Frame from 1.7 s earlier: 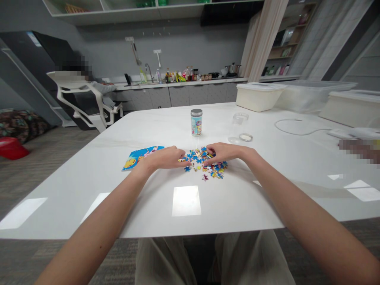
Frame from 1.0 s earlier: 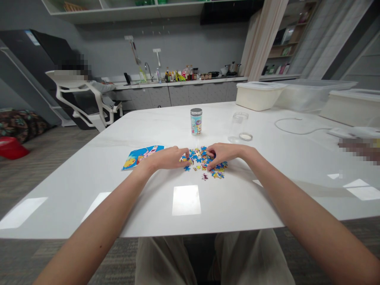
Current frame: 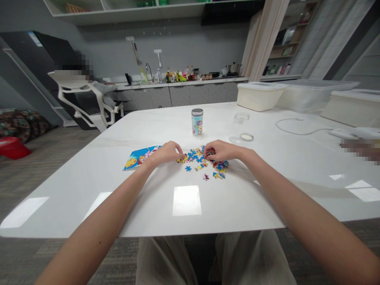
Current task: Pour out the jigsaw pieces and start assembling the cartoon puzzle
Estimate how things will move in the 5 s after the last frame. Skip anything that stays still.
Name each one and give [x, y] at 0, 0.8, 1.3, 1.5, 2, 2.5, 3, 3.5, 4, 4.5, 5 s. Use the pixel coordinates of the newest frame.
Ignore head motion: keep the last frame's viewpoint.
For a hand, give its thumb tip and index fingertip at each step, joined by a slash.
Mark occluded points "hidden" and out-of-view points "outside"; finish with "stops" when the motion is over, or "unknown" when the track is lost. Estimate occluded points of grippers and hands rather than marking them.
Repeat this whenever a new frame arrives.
yellow jigsaw piece with white back: hidden hidden hidden hidden hidden hidden [190, 160] [190, 161] [189, 164] [190, 164] [182, 155]
left hand: [185, 157]/[181, 157] [186, 157]/[183, 156] [184, 157]/[184, 156] [186, 158]/[187, 157] [189, 162]/[185, 161] [185, 162]/[183, 161] [186, 162]/[184, 161] [186, 163]/[185, 162] [187, 165]/[187, 164] [188, 166]/[187, 164] [188, 163]/[188, 160]
right hand: [208, 159]/[205, 159] [192, 164]/[191, 159] [197, 158]/[197, 157] [197, 157]/[196, 155] [201, 161]/[200, 157] [202, 158]/[203, 159] [195, 162]/[191, 160] [202, 160]/[196, 161] [199, 162]/[198, 162] stops

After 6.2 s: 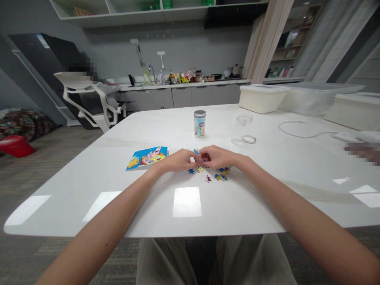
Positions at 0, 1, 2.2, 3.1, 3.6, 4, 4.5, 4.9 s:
pile of colorful jigsaw pieces: [208, 167] [208, 167] [207, 158] [206, 157] [199, 156] [202, 156] [196, 156] [198, 157]
yellow jigsaw piece with white back: [193, 159] [190, 156] [187, 158] [185, 159] hidden hidden hidden hidden
left hand: [196, 165]/[198, 168] [195, 160]/[196, 161] [193, 166]/[192, 165] [193, 171]/[187, 168] [190, 161]/[183, 159] [183, 162]/[179, 159] [189, 160]/[184, 159] [186, 160]/[185, 154]
right hand: [202, 166]/[203, 164] [200, 158]/[200, 164] [215, 181]/[227, 187] [207, 176]/[209, 186] [199, 156]/[204, 164] [207, 147]/[205, 145] [195, 155]/[194, 147] [200, 151]/[198, 145]

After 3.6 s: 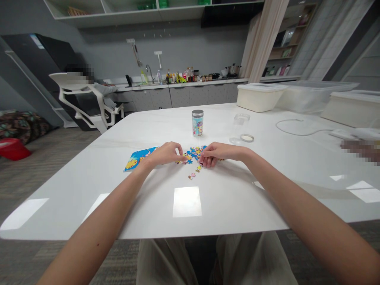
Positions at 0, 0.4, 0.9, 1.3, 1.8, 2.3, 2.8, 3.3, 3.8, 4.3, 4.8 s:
pink and white jigsaw piece: [192, 176] [192, 176] [192, 176] [192, 176] [192, 176] [192, 175] [192, 173] [183, 158] hidden hidden hidden
left hand: [189, 161]/[181, 159] [181, 162]/[177, 159] [187, 160]/[183, 159] [184, 160]/[184, 154] [186, 158]/[185, 154] [193, 175]/[194, 167] [193, 174]/[192, 170] [188, 162]/[188, 163] [197, 168]/[197, 168] [190, 166]/[197, 165] [192, 168]/[194, 164]
right hand: [197, 155]/[202, 164] [206, 147]/[203, 145] [194, 154]/[192, 147] [198, 151]/[196, 145] [195, 152]/[192, 146] [197, 150]/[194, 146] [204, 148]/[200, 147] [214, 149]/[212, 149] [217, 154]/[213, 153] [219, 159]/[218, 159] [217, 161]/[217, 159]

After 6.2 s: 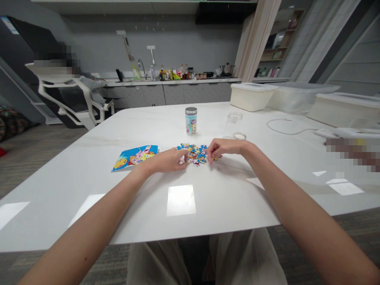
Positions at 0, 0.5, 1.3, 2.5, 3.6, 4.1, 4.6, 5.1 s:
right hand: [215, 159]/[212, 165] [207, 155]/[202, 151] [202, 156]/[200, 153] [201, 147]/[198, 148] [201, 149]/[199, 148] [203, 151]/[199, 149] [204, 150]/[198, 148] [205, 150]/[201, 147]

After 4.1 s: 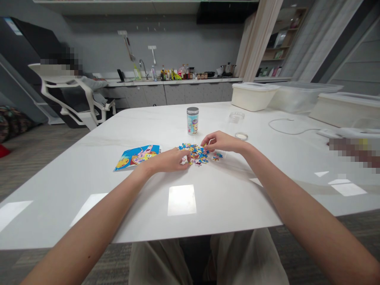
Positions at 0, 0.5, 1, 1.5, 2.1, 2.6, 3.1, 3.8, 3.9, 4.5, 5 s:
yellow patterned jigsaw piece: [190, 164] [190, 164] hidden hidden [191, 165] [192, 167] stops
left hand: [188, 165]/[189, 163] [188, 166]/[189, 162] [186, 166]/[188, 164] [188, 164]/[188, 163] [191, 166]/[188, 166] [193, 168]/[190, 170] [193, 170]/[188, 169] [190, 172]/[190, 172] stops
right hand: [205, 150]/[201, 149] [205, 149]/[200, 147] [206, 150]/[203, 147] [205, 150]/[204, 147] [202, 146]/[202, 147] [206, 150]/[205, 146] [209, 148]/[206, 148] [210, 146]/[207, 148] [210, 146]/[207, 148] [210, 144]/[207, 145] [212, 149]/[208, 149]

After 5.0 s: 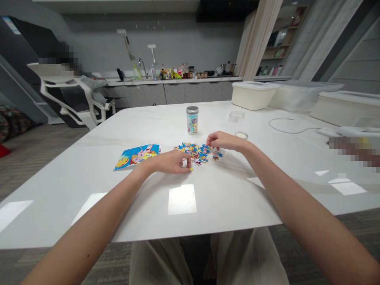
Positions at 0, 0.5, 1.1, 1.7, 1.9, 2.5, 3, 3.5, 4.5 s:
yellow patterned jigsaw piece: [192, 169] [192, 170] [192, 172] [191, 172] [191, 173] [190, 172] [191, 173] [189, 166] [184, 170]
small multicolored jigsaw piece: hidden hidden hidden hidden hidden [207, 147] [211, 148] [192, 164] [187, 170]
right hand: [212, 148]/[208, 148] [212, 151]/[208, 151] [209, 147]/[206, 147] [206, 150]/[210, 146] [205, 153]/[208, 149] [211, 150]/[205, 150] [214, 149]/[210, 149] [190, 168]/[193, 171] [187, 177]/[187, 176]

